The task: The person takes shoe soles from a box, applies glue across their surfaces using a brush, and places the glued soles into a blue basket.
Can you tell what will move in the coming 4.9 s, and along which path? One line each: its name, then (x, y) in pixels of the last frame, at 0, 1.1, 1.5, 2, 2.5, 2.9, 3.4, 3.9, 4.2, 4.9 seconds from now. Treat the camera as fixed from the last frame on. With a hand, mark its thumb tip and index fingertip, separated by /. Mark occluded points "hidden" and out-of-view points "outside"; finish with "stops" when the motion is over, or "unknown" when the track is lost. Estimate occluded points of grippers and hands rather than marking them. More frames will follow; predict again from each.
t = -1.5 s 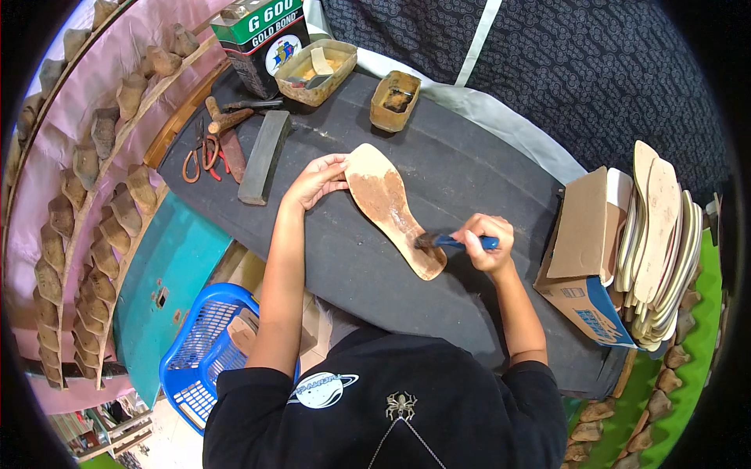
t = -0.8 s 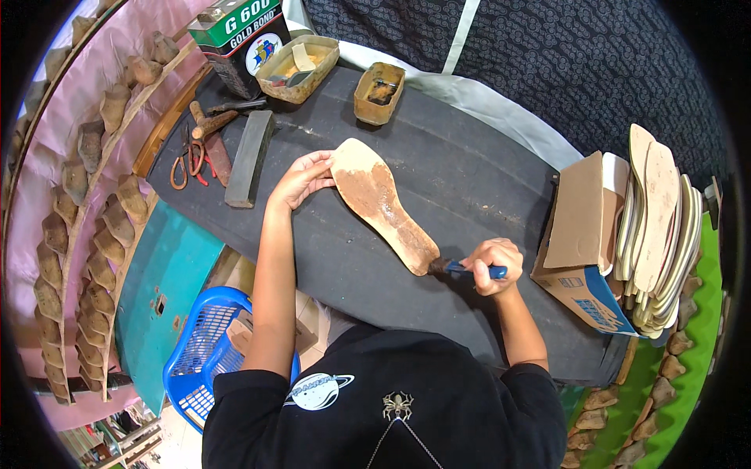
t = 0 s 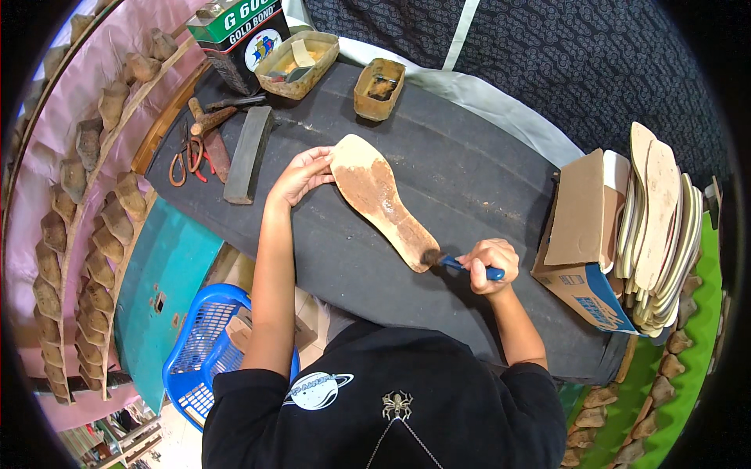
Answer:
blue-handled glue brush: (462, 265) (384, 223) (400, 237) (412, 250) (404, 254) (401, 241) (402, 229) (440, 248) (407, 215) (430, 272)
right hand: (471, 255)/(477, 265) (380, 230)/(392, 229) (390, 246)/(403, 243) (398, 262)/(413, 256) (394, 272)/(407, 258) (393, 258)/(405, 246) (397, 264)/(411, 236) (428, 269)/(444, 246) (405, 248)/(418, 222) (420, 294)/(433, 276)

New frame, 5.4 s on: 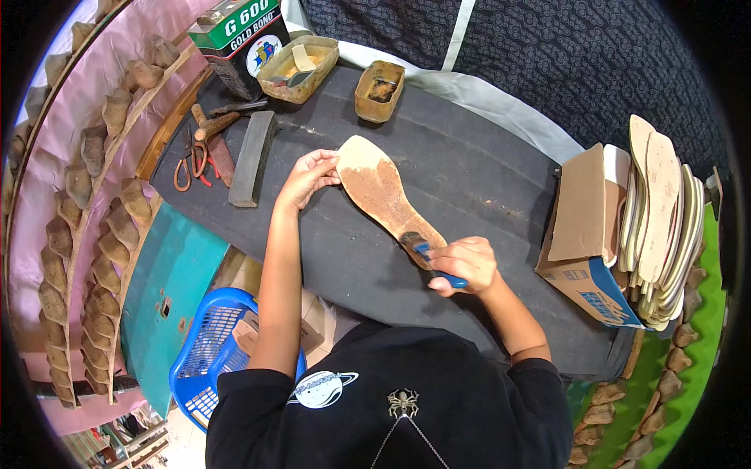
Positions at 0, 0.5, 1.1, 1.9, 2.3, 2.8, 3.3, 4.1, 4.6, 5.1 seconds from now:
tan shoe sole: (390, 204) (389, 203) (389, 202) (388, 202) (388, 203) (386, 203) (385, 201) (385, 196) (384, 196) (337, 185)
blue-handled glue brush: (432, 260) (445, 285) (455, 267) (448, 266) (443, 255) (454, 256) (454, 211) (396, 90) stops
left hand: (336, 158)/(339, 157) (335, 159)/(338, 158) (335, 158)/(339, 157) (335, 158)/(338, 158) (335, 159)/(338, 157) (335, 159)/(338, 157) (331, 155)/(337, 154) (330, 153)/(336, 152) (329, 151)/(334, 149) (266, 146)/(273, 141)
right hand: (427, 281)/(437, 265) (436, 301)/(448, 291) (462, 257)/(466, 264) (446, 248)/(459, 261) (439, 249)/(452, 257) (456, 253)/(462, 260) (476, 180)/(467, 196) (396, 81)/(394, 82) (412, 85)/(407, 83) (362, 96)/(356, 97)

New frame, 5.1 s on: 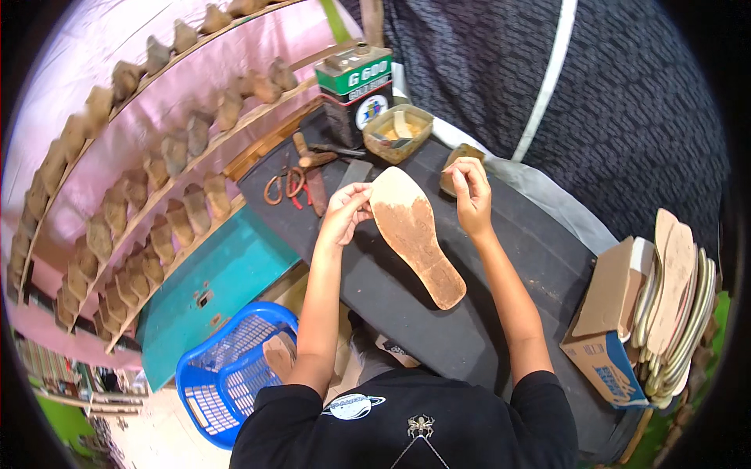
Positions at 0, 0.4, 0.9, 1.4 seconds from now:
tan shoe sole: (417, 239) (340, 287) (284, 349) (260, 376)
left hand: (367, 191)/(373, 188) (288, 239)/(294, 233) (235, 318)/(241, 313) (226, 358)/(230, 354)
right hand: (457, 173)/(452, 173) (351, 211)/(342, 210) (286, 297)/(282, 296) (287, 356)/(286, 356)

